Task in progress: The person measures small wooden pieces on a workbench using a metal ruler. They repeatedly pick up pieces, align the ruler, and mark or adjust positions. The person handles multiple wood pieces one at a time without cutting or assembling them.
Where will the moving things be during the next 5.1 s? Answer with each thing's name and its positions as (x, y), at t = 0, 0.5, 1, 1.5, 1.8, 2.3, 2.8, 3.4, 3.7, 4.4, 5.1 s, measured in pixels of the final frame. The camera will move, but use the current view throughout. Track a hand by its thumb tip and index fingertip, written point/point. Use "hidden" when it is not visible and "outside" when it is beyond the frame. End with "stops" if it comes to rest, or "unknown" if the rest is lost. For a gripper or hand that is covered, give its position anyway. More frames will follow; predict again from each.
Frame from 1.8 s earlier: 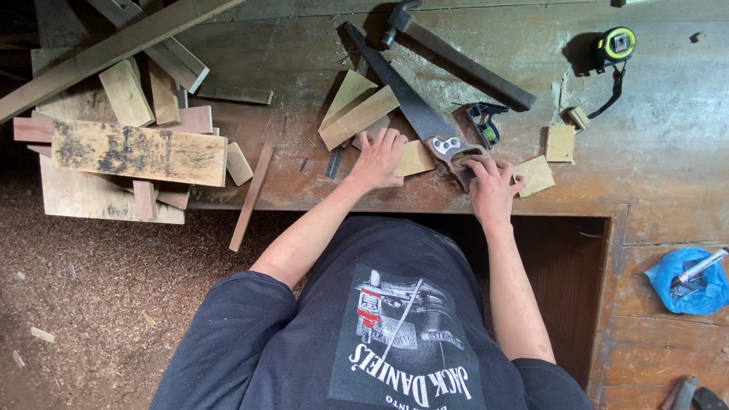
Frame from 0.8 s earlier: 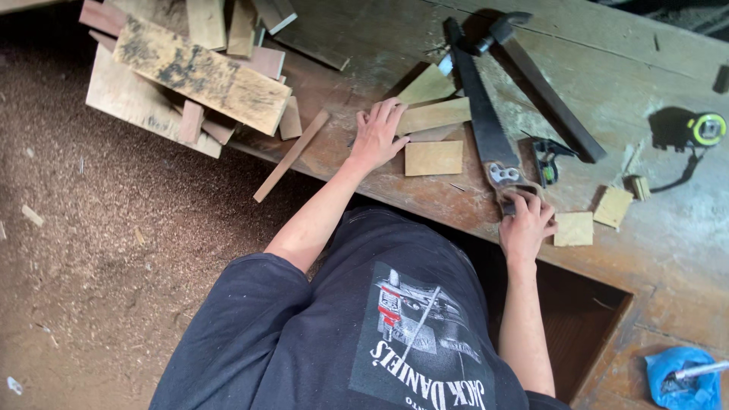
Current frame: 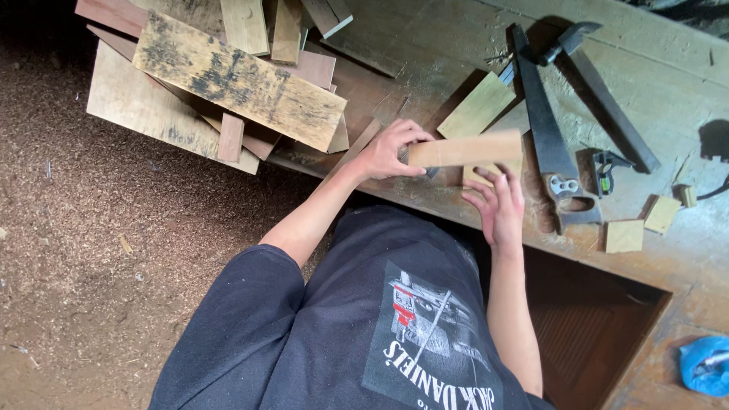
narrow light wood slat: (465, 150) (450, 156) (427, 151) (427, 158) (429, 156) (418, 145) (424, 140) (427, 143) (427, 143) (471, 162) (392, 142)
metal ruler: (506, 75) (506, 75) (506, 75) (506, 75) (506, 75) (506, 75) (506, 75) (506, 75) (506, 75) (506, 75) (483, 113)
left hand: (421, 171)/(431, 140) (424, 146)/(427, 140) (422, 133)/(421, 134) (366, 78)/(438, 96) (376, 78)/(440, 96) (415, 128)/(421, 91) (417, 120)/(408, 97) (415, 92)/(418, 92) (420, 98)/(419, 93) (425, 145)/(423, 112) (374, 124)/(371, 125)
right hand: (501, 180)/(497, 166) (475, 172)/(482, 159) (434, 174)/(448, 141) (435, 170)/(436, 160) (439, 169)/(444, 162) (428, 173)/(435, 151) (433, 167)/(447, 147) (442, 169)/(449, 151) (442, 170)/(449, 151) (490, 188)/(499, 179) (430, 170)/(448, 167)

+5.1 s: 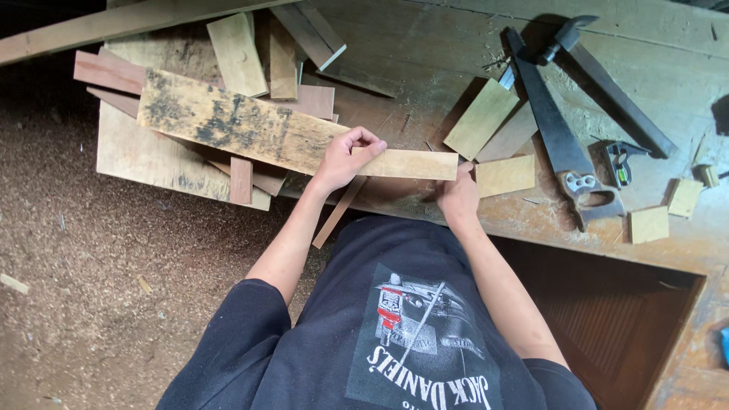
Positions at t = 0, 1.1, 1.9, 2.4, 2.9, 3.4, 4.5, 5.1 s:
narrow light wood slat: (404, 164) (405, 173) (412, 171) (439, 136) (476, 112) (500, 109) (472, 108) (470, 117)
metal ruler: (487, 114) (476, 118) (503, 131) (534, 157) (554, 190) (600, 191) (572, 173) (534, 167)
wide pale yellowish board: (481, 118) (467, 114) (471, 111) (472, 96) stops
left hand: (383, 146)/(379, 147) (385, 154)/(382, 154) (394, 154)/(390, 153) (425, 160)/(420, 126) (450, 131)/(454, 98) (480, 148)/(495, 111) (468, 150)/(463, 118) (451, 149)/(438, 121)
right hand: (442, 179)/(460, 174) (455, 175)/(466, 180) (507, 182)/(503, 187) (535, 230)/(525, 222) (538, 253)/(530, 240) (580, 254)/(569, 243) (576, 223)/(560, 217) (546, 214)/(531, 211)

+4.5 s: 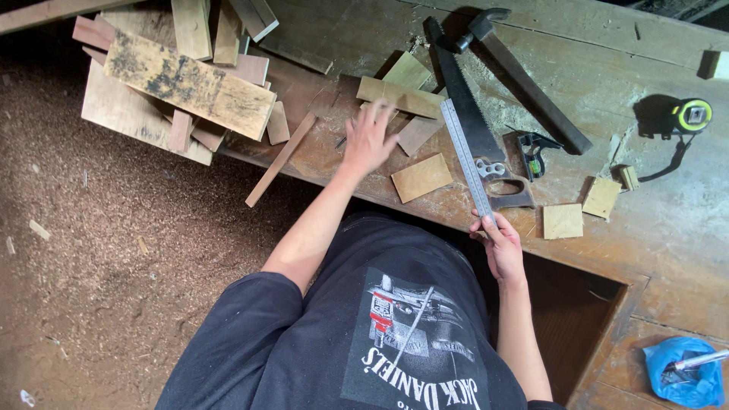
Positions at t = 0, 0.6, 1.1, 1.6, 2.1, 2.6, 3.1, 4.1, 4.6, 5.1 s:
narrow light wood slat: (400, 98) (398, 107) (358, 126) (343, 121) (324, 125) (327, 125) (336, 122) (395, 97) (393, 95) (400, 102)
metal ruler: (468, 163) (431, 153) (414, 113) (392, 93) (366, 97) (339, 83) (342, 93) stops
left hand: (396, 139)/(390, 107) (380, 137)/(368, 108) (339, 154)/(331, 135) (333, 156)/(319, 136) (322, 160)/(306, 142) (323, 159)/(309, 141) (333, 159)/(319, 133) (375, 125)/(369, 91) stops
right hand: (488, 218)/(477, 212) (460, 207)/(449, 203) (449, 166)/(442, 163) (418, 153)/(424, 143) (369, 158)/(375, 144) (362, 145)/(361, 125) (434, 149)/(440, 140) (480, 204)/(503, 173) stops

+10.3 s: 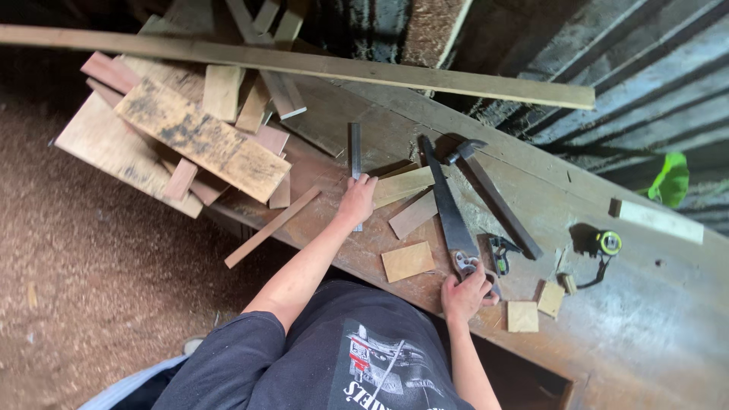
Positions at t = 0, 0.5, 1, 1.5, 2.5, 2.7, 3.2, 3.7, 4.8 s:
left hand: (372, 204)/(376, 179) (378, 202)/(371, 179) (373, 193)/(373, 179) (373, 196)/(373, 179) (377, 195)/(376, 189) (376, 193)/(375, 189) (376, 198)/(377, 191) (379, 201)/(380, 192) (381, 204)/(382, 192)
right hand: (454, 278)/(477, 262) (459, 274)/(483, 255) (464, 272)/(487, 251) (464, 274)/(486, 252) (469, 263)/(490, 244) (462, 267)/(488, 248) (461, 274)/(489, 255) (468, 266)/(488, 247) (479, 257)/(479, 225)

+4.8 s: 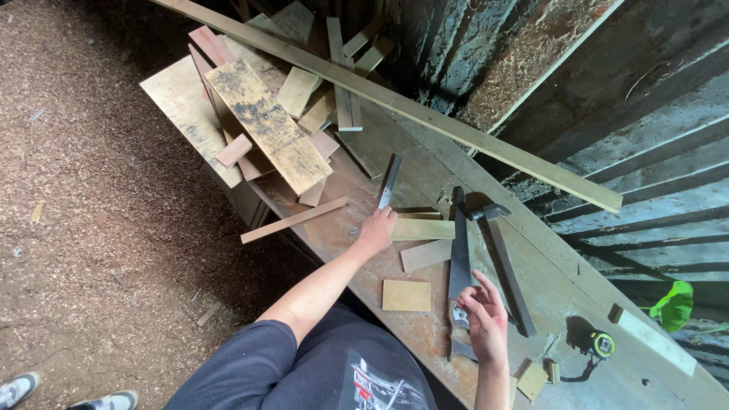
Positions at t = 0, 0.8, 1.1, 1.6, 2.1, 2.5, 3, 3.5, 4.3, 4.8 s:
left hand: (385, 230)/(391, 219) (381, 238)/(389, 219) (381, 235)/(388, 220) (379, 241)/(389, 220) (379, 245)/(390, 223) (378, 247)/(389, 223) (375, 244)/(386, 220) (372, 248)/(382, 223) (370, 248)/(382, 222) (379, 243)/(385, 221)
right hand: (467, 301)/(475, 273) (497, 356)/(539, 340) (462, 306)/(470, 290) (450, 338)/(461, 340) (442, 331)/(455, 339) (439, 334)/(452, 342) (438, 335)/(451, 343) (435, 338)/(447, 346) (436, 337)/(448, 343) (439, 333)/(450, 340)

